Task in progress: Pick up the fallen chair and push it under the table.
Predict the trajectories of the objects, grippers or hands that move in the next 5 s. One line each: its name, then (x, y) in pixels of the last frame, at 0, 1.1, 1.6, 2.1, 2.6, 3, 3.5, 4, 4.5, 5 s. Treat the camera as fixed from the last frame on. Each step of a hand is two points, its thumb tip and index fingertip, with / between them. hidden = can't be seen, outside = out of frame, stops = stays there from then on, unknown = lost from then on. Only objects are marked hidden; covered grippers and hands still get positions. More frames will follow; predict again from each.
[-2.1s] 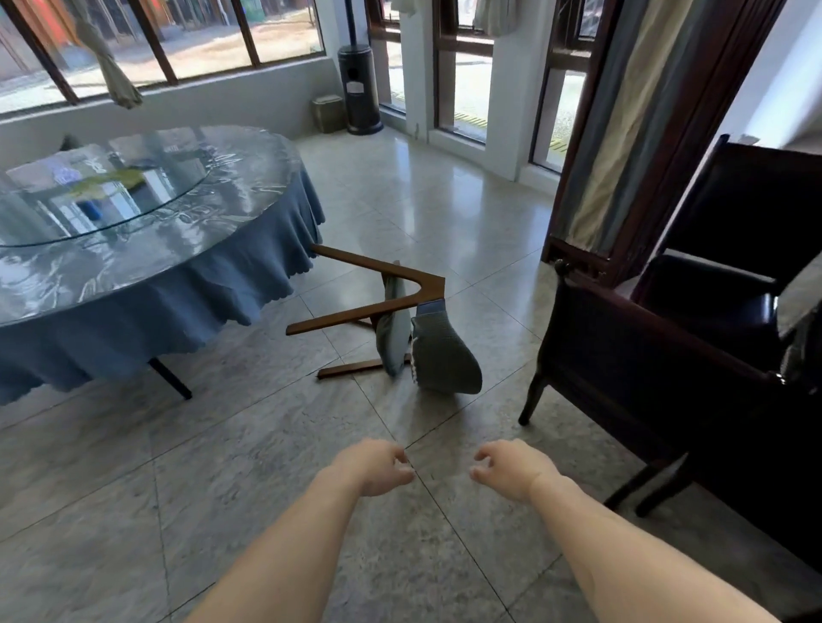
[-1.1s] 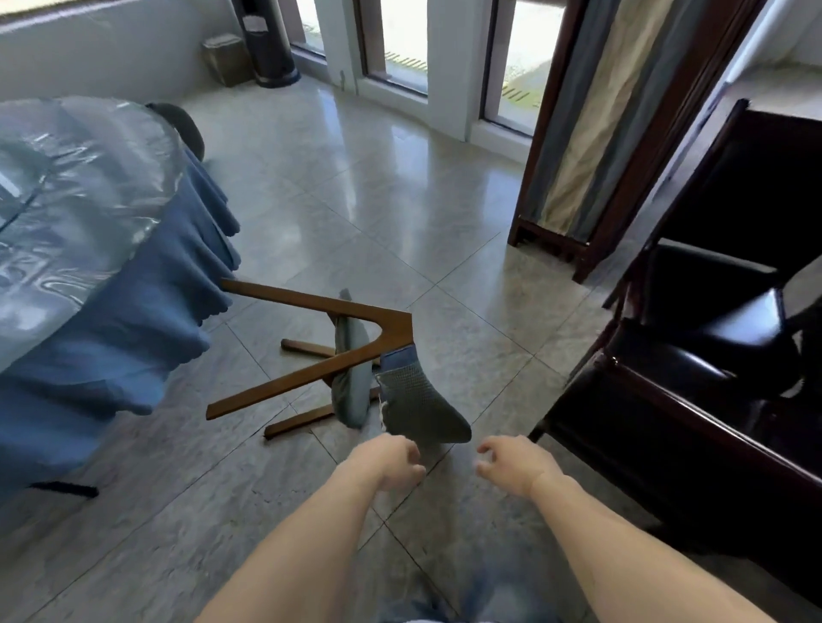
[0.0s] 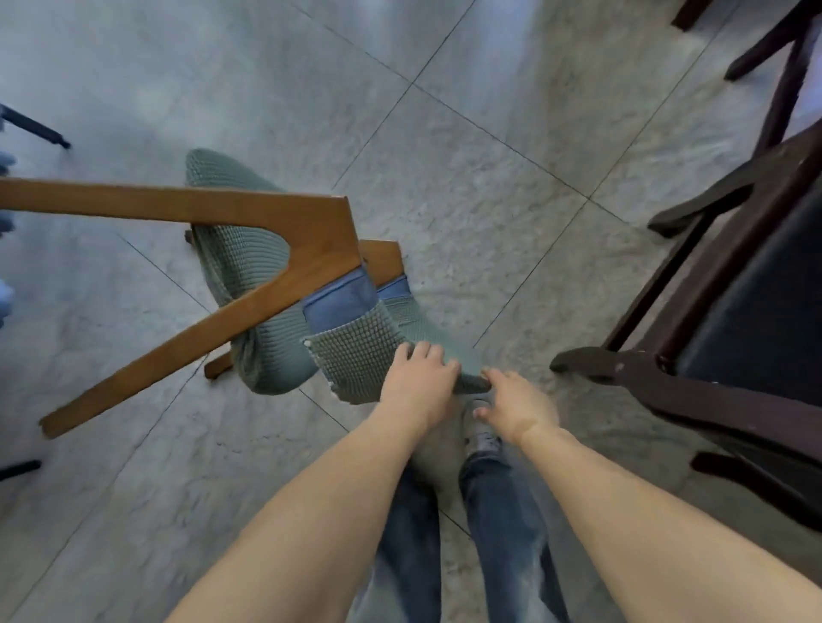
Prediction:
wooden armchair with green cover: (302, 295) (204, 286) (66, 345) outside outside outside outside outside outside hidden
left hand: (450, 391)/(450, 364) (271, 400)/(285, 376) outside outside outside outside outside outside outside outside
right hand: (473, 406)/(483, 372) (327, 406)/(341, 391) (29, 617)/outside outside outside outside outside outside outside outside

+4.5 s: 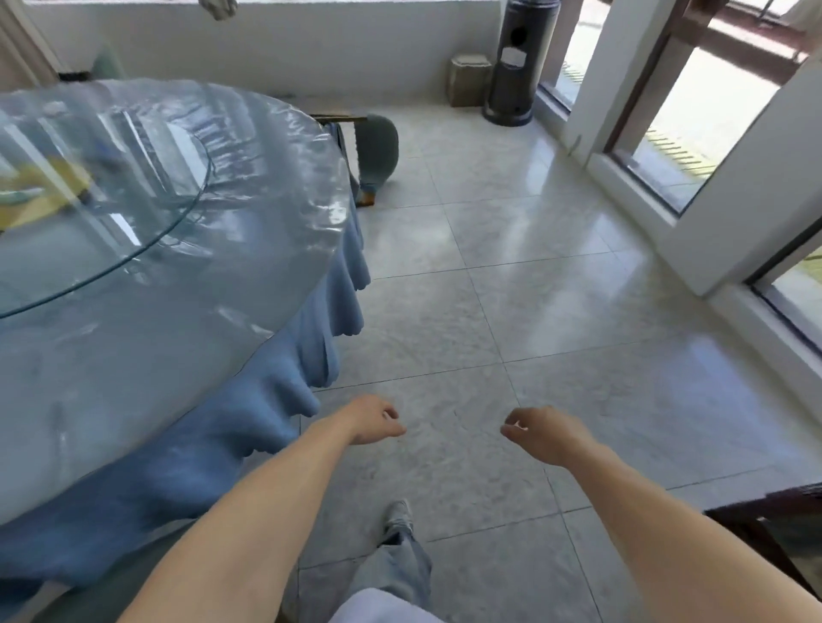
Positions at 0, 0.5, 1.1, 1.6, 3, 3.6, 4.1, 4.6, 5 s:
left hand: (407, 429)/(398, 418) (398, 294)/(393, 289) (434, 195)/(426, 197) (421, 158)/(412, 162) (444, 61)/(438, 69) (436, 37)/(430, 45) (421, 27)/(415, 34) (404, 17)/(397, 26) (376, 28)/(371, 38)
right hand: (501, 422)/(506, 420) (451, 289)/(454, 289) (481, 186)/(482, 191) (473, 151)/(476, 157) (472, 61)/(473, 68) (459, 29)/(460, 36) (442, 20)/(442, 25) (415, 10)/(412, 15) (377, 10)/(373, 16)

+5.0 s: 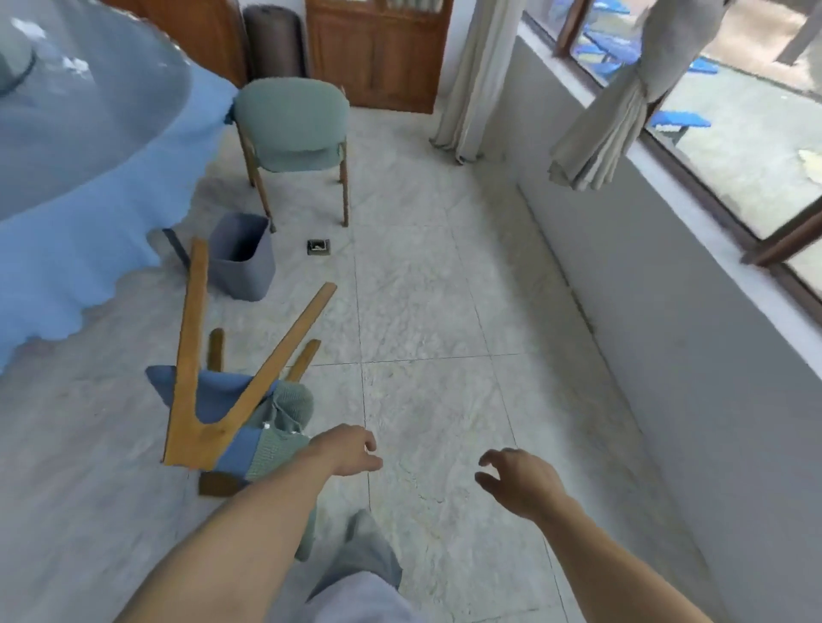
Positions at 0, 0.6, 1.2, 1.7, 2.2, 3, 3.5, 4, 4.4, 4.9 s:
wooden armchair with blue seat and loose green cover: (238, 417) (238, 417) (238, 417) (248, 420) (254, 415) (232, 388) (235, 319) (264, 267) (262, 267) (188, 309)
left hand: (384, 463)/(373, 449) (279, 454)/(267, 466) (333, 550)/(323, 566) (315, 550)/(292, 565) (307, 531)/(292, 538) (294, 514)/(266, 513) (260, 413)/(251, 409) (245, 301)/(239, 305) (257, 297)/(257, 300) (224, 351)/(210, 345)
right hand: (476, 465)/(478, 452) (317, 383)/(310, 379) (307, 471)/(297, 476) (287, 497)/(265, 508) (292, 515)/(284, 522) (272, 466)/(263, 469) (279, 332)/(265, 332) (304, 278)/(289, 277) (313, 291)/(300, 288) (269, 310)/(254, 316)

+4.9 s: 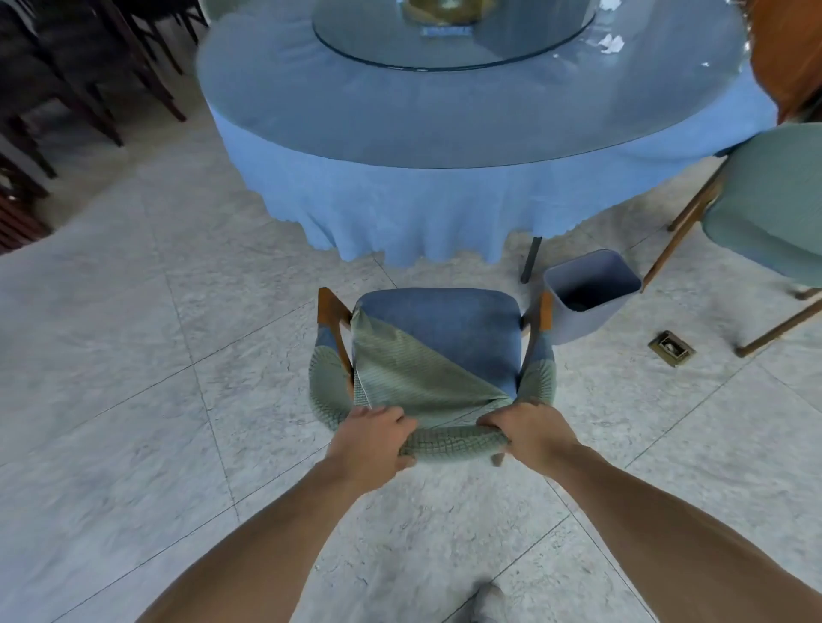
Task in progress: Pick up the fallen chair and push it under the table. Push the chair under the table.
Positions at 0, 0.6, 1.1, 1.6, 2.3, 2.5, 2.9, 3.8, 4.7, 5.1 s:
wooden armchair with blue seat and loose green cover: (434, 360) (433, 357) (499, 307) stops
wooden armchair with green cover: (771, 206) (771, 206) (771, 206) (771, 206) (771, 206) (771, 206) (771, 206) (798, 227) outside (821, 210)
left hand: (406, 446)/(407, 420) (421, 439)/(404, 430) (730, 354)/(696, 352) outside outside outside outside outside outside outside
right hand: (500, 439)/(479, 426) (487, 437)/(486, 416) outside outside outside outside outside outside outside outside

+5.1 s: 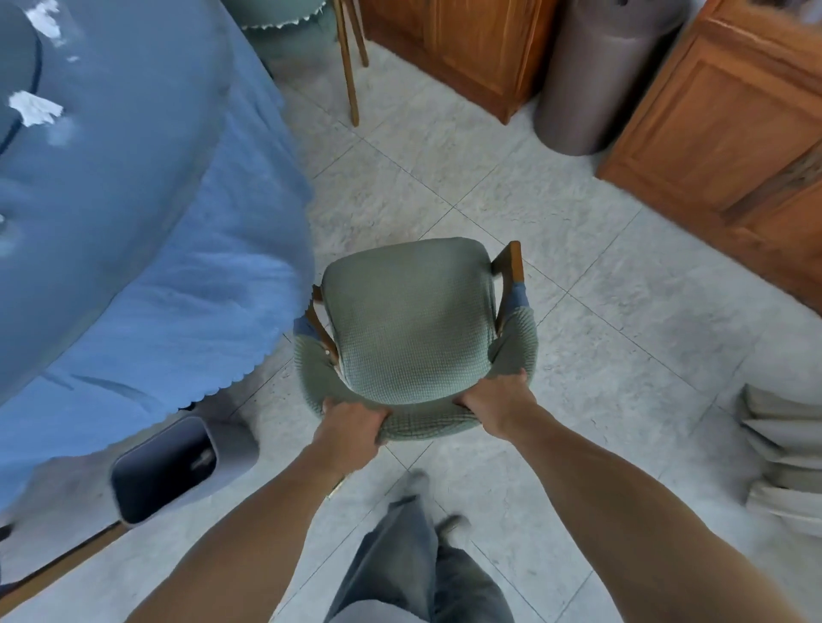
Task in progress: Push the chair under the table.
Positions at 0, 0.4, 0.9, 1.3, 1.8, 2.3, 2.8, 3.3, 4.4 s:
wooden armchair with green cover: (414, 331) (414, 303) (392, 279) (376, 281) (376, 268) (336, 317) stops
left hand: (382, 430)/(388, 418) (441, 371)/(434, 362) (463, 297)/(457, 297) (461, 279)/(452, 279) (479, 251)/(465, 259) (524, 92)/(495, 107) (478, 33)/(461, 47) outside outside
right hand: (493, 409)/(465, 404) (522, 316)/(493, 318) (503, 220)/(487, 236) (472, 187)/(460, 218) (494, 184)/(468, 191) (552, 42)/(539, 52) outside/(536, 0) outside outside

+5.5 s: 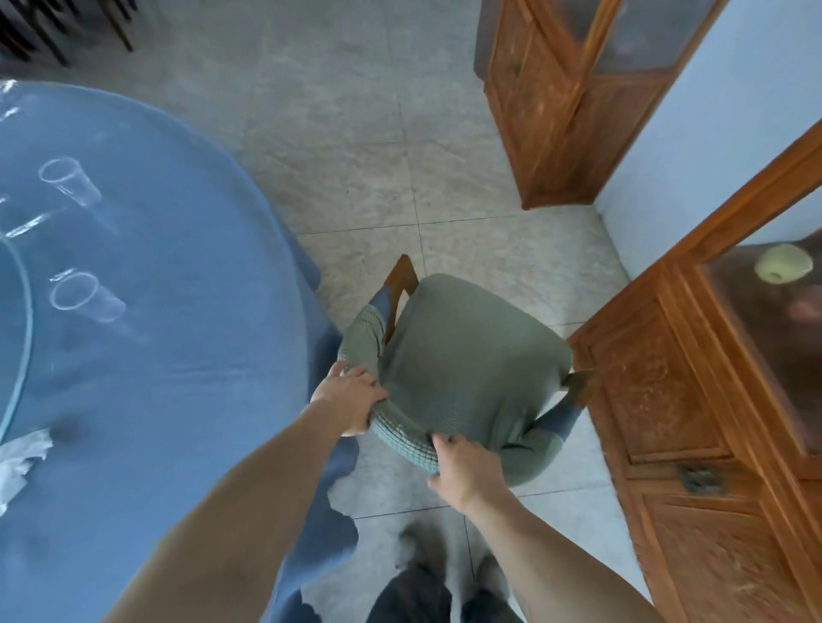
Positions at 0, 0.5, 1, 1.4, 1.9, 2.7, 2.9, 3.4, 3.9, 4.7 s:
wooden armchair with green cover: (462, 375) (464, 366) (482, 338) (469, 322) (423, 295) (439, 210) (430, 201) (431, 161) (443, 123) (434, 72)
left hand: (367, 417)/(387, 392) (367, 409)/(374, 407) (426, 411)/(425, 414) (473, 405)/(467, 407) (494, 328)/(493, 332) (514, 212)/(510, 220) (500, 200)/(497, 208) (496, 174)/(492, 184) (492, 144)/(487, 164) (397, 18)/(391, 34)
right hand: (430, 472)/(433, 433) (460, 452)/(433, 423) (536, 405)/(523, 408) (549, 347)/(505, 360) (514, 259)/(490, 279) (487, 170)/(480, 189) (472, 161)/(466, 181) (460, 138)/(459, 156) (473, 111)/(462, 129) outside/(385, 0)

